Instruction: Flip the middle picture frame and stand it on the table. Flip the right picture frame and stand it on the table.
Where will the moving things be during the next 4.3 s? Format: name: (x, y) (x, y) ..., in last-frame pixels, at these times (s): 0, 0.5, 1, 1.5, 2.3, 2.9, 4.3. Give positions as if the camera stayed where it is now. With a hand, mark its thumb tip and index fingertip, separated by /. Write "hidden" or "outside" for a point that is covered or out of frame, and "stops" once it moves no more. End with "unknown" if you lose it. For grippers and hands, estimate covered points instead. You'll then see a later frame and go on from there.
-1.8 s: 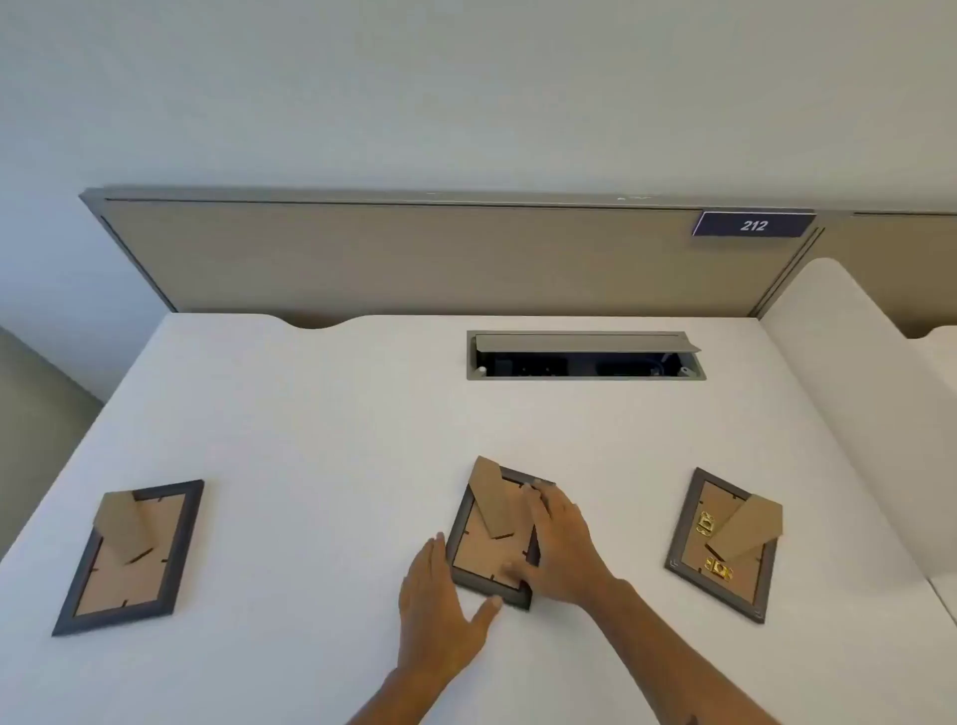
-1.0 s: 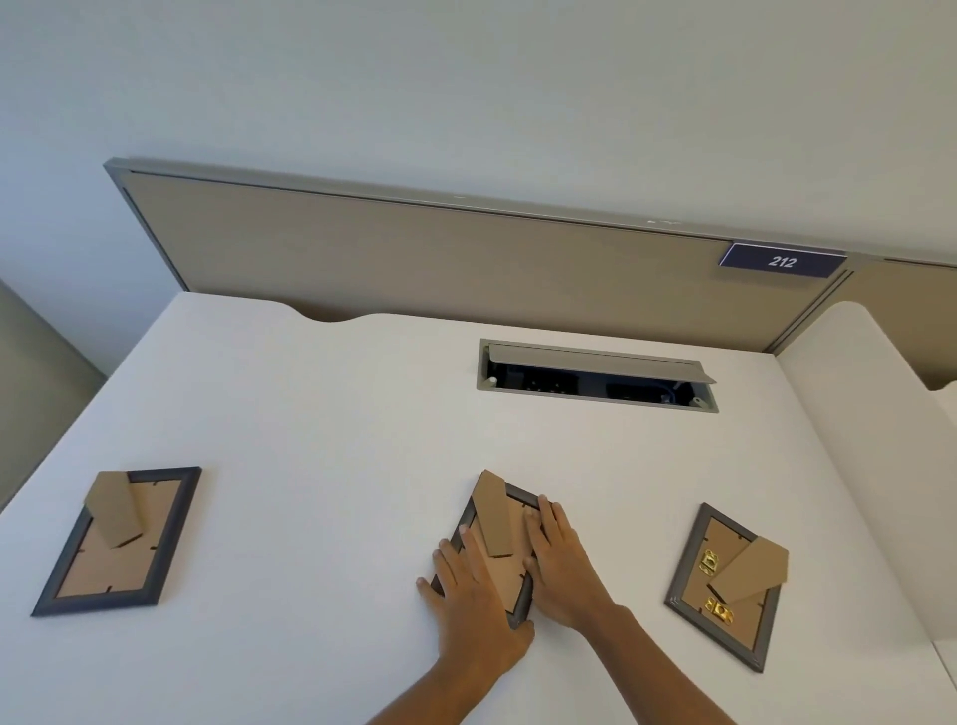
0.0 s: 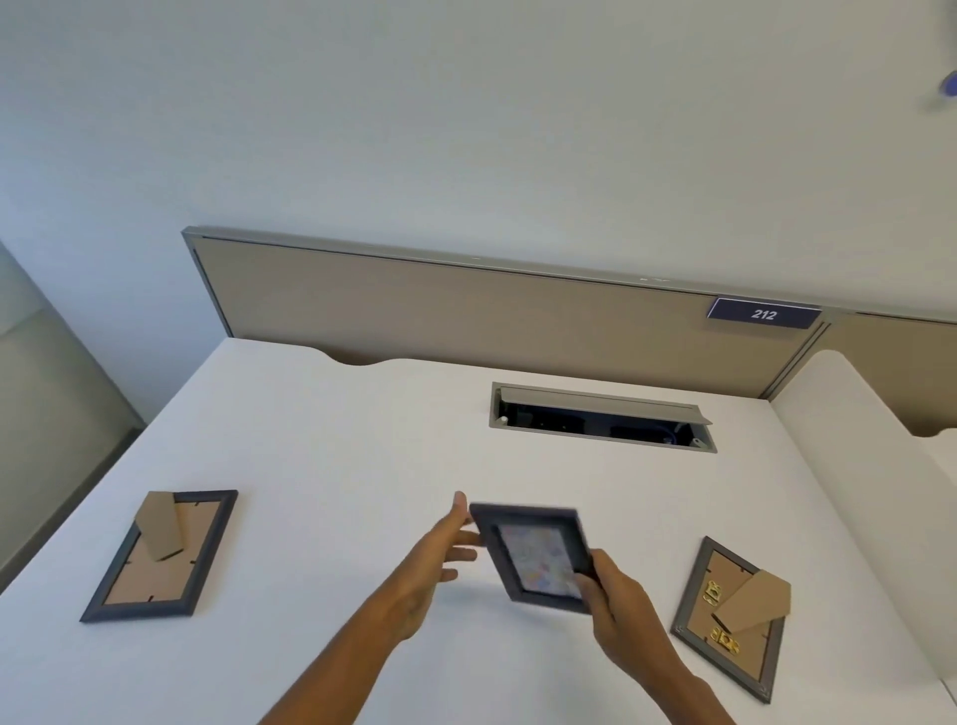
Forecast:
black picture frame with birthday print: (535, 558) (529, 569) (536, 599) (558, 618) (617, 604) (624, 594) (617, 599)
left hand: (462, 497)/(485, 522) (536, 617)/(488, 520) (574, 673)/(488, 533) (611, 684)/(504, 551) (655, 659)/(574, 546) (655, 647)/(579, 555) (643, 693)/(561, 592)
right hand: (581, 575)/(572, 574) (569, 584)/(557, 563) (574, 621)/(565, 580) (579, 662)/(581, 607) (626, 649)/(626, 609) (634, 632)/(631, 600) (794, 706)/(710, 574)

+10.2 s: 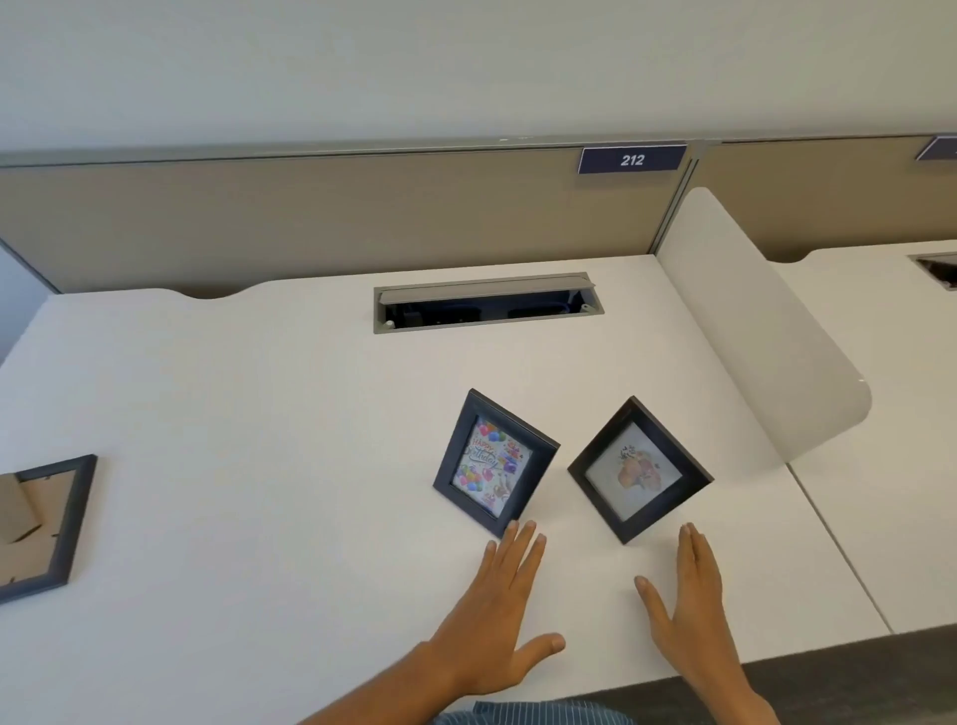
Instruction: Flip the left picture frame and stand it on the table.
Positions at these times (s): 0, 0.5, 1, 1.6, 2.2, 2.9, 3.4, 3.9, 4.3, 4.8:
brown picture frame with donut print: (30, 529) (30, 529) (30, 529) (30, 529) (60, 524) (60, 518) (118, 485) (227, 471) (266, 464) (299, 484)
left hand: (568, 633)/(543, 533) (377, 645)/(329, 560) (197, 611)/(113, 569) (45, 586)/outside (59, 554)/outside (20, 541)/outside outside (124, 507)/(114, 458) (232, 512)/(150, 450) (310, 530)/(190, 465)
right hand: (640, 579)/(686, 530) (510, 637)/(546, 565) (340, 589)/(360, 515) (99, 560)/(115, 492) (83, 550)/(39, 504) (93, 520)/(47, 500) (126, 475)/(121, 487) (228, 431)/(212, 451) (275, 425)/(252, 441) (309, 453)/(287, 464)

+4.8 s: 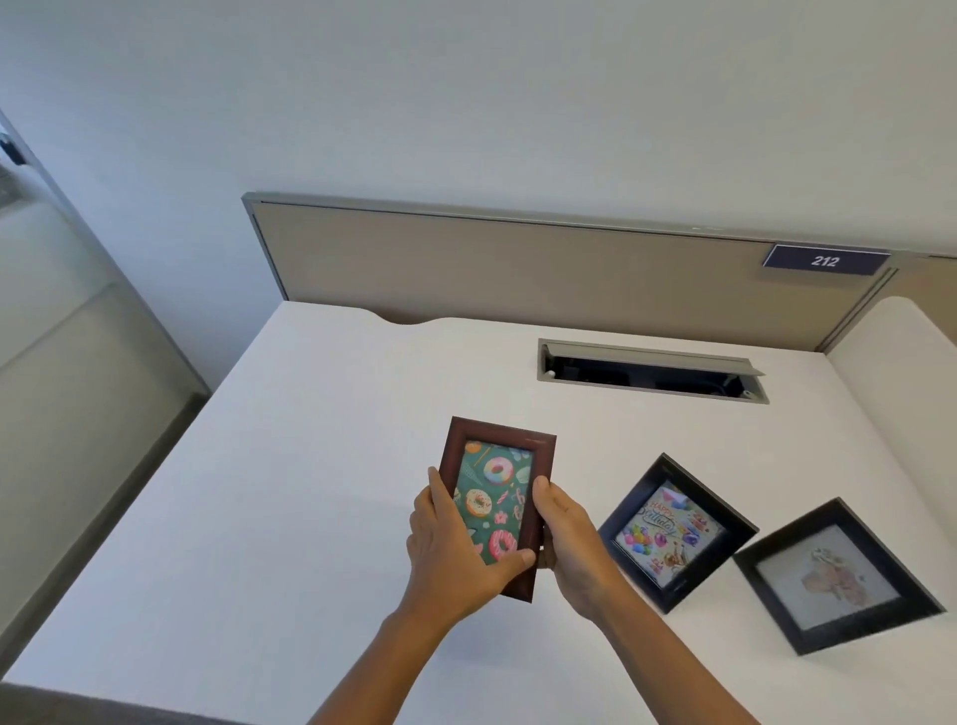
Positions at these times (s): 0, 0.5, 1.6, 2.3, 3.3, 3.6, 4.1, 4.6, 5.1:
brown picture frame with donut print: (495, 504) (516, 529) (553, 513) (562, 513) (558, 513) (556, 515) (558, 516) (517, 492) (386, 405)
left hand: (534, 548)/(434, 466) (574, 586)/(460, 488) (587, 568)/(521, 475) (581, 540)/(520, 470) (576, 564)/(512, 489) (532, 532)/(512, 489) (521, 490)/(527, 477) (485, 458)/(489, 476) (346, 388)/(359, 406)
right hand: (536, 479)/(508, 484) (553, 511)/(534, 513) (569, 540)/(561, 525) (573, 542)/(566, 527) (573, 547)/(582, 524) (581, 546)/(586, 528) (581, 544)/(578, 526) (545, 506)/(537, 491) (415, 391)/(407, 391)

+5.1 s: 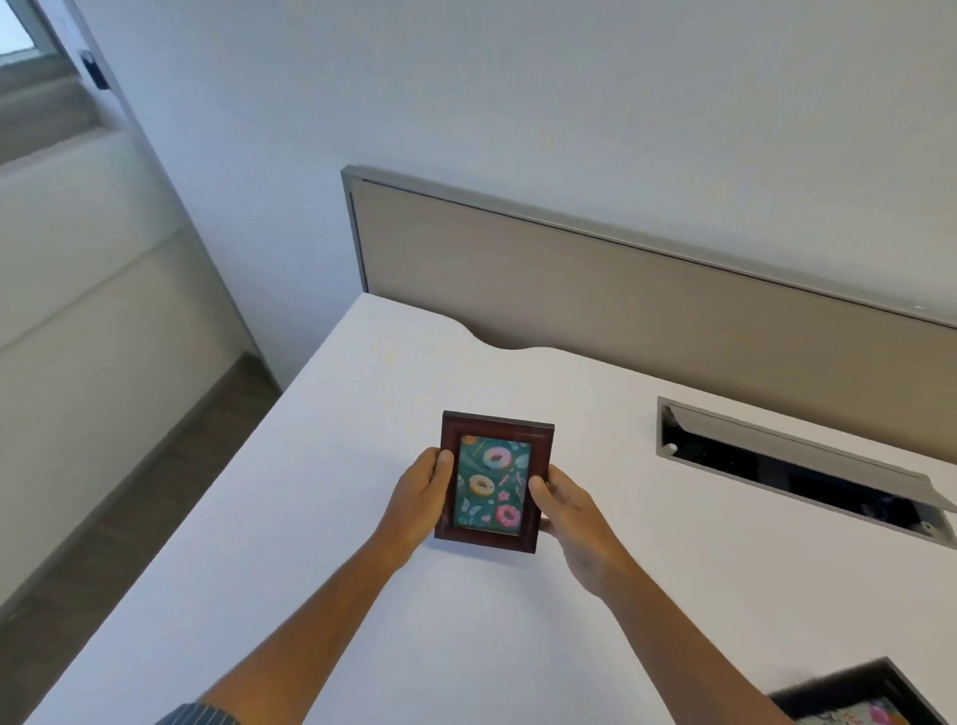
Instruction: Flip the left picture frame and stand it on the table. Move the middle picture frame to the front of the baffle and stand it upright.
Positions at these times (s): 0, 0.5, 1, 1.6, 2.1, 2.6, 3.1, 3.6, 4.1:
black picture frame with birthday print: (860, 706) (860, 706) (860, 706) (860, 706) (860, 706) (860, 706) (860, 706) (860, 706) outside
brown picture frame with donut print: (492, 483) (403, 359) (369, 319) stops
left hand: (449, 456)/(458, 477) (363, 337)/(374, 349) (334, 305)/(344, 305) (371, 328)/(345, 305) (440, 438)/(396, 387) (612, 597)/(563, 504) outside/(717, 667) outside/(761, 682) outside/(830, 675)
right hand: (536, 479)/(521, 470) (436, 348)/(424, 341) (402, 308)/(392, 303) (413, 342)/(430, 321) (502, 451)/(518, 406) (649, 635)/(668, 575) outside outside outside

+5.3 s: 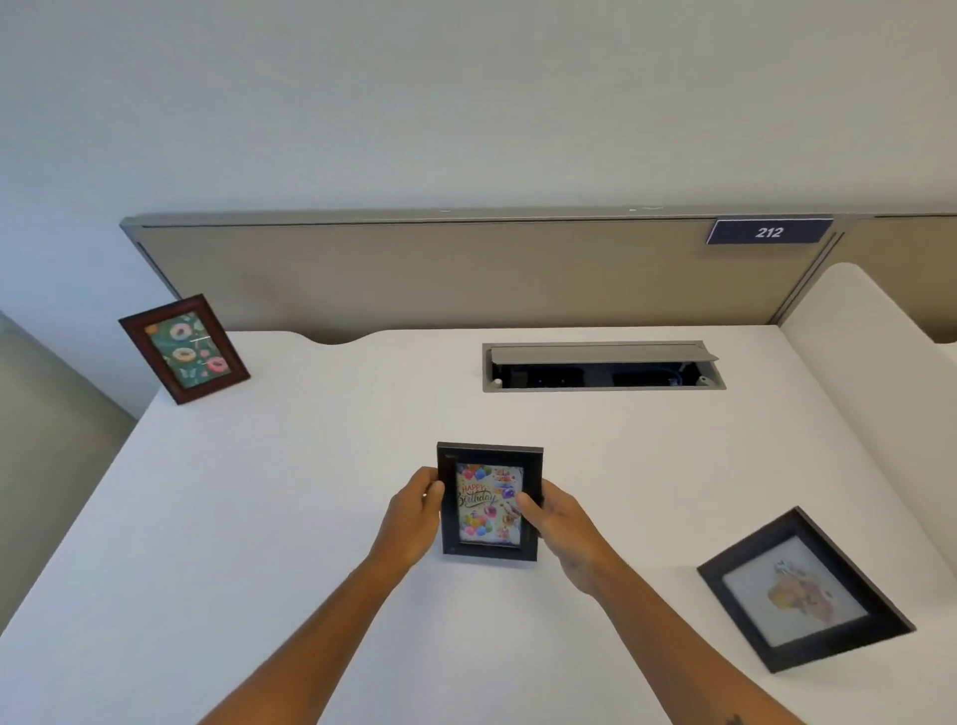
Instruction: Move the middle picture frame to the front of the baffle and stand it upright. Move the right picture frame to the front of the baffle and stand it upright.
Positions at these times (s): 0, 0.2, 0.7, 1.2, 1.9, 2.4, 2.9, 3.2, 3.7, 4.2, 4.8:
black picture frame with birthday print: (489, 502) (466, 462) (444, 363) (444, 342) stops
left hand: (440, 484)/(446, 484) (418, 449)/(425, 449) (403, 352)/(403, 354) (407, 330)/(408, 331) (416, 336)/(402, 323) (442, 436)/(416, 413) (520, 578)/(492, 520) (566, 628)/(534, 560) (637, 630)/(611, 571) (730, 555)/(713, 519) (756, 521)/(758, 515)
right hand: (518, 495)/(511, 480) (493, 453)/(487, 443) (463, 356)/(462, 353) (463, 334)/(463, 332) (461, 343)/(471, 331) (506, 430)/(514, 408) (572, 612)/(579, 564) (633, 676)/(648, 630) (794, 717)/(829, 706) (839, 643)/(859, 616) (837, 589)/(822, 572)

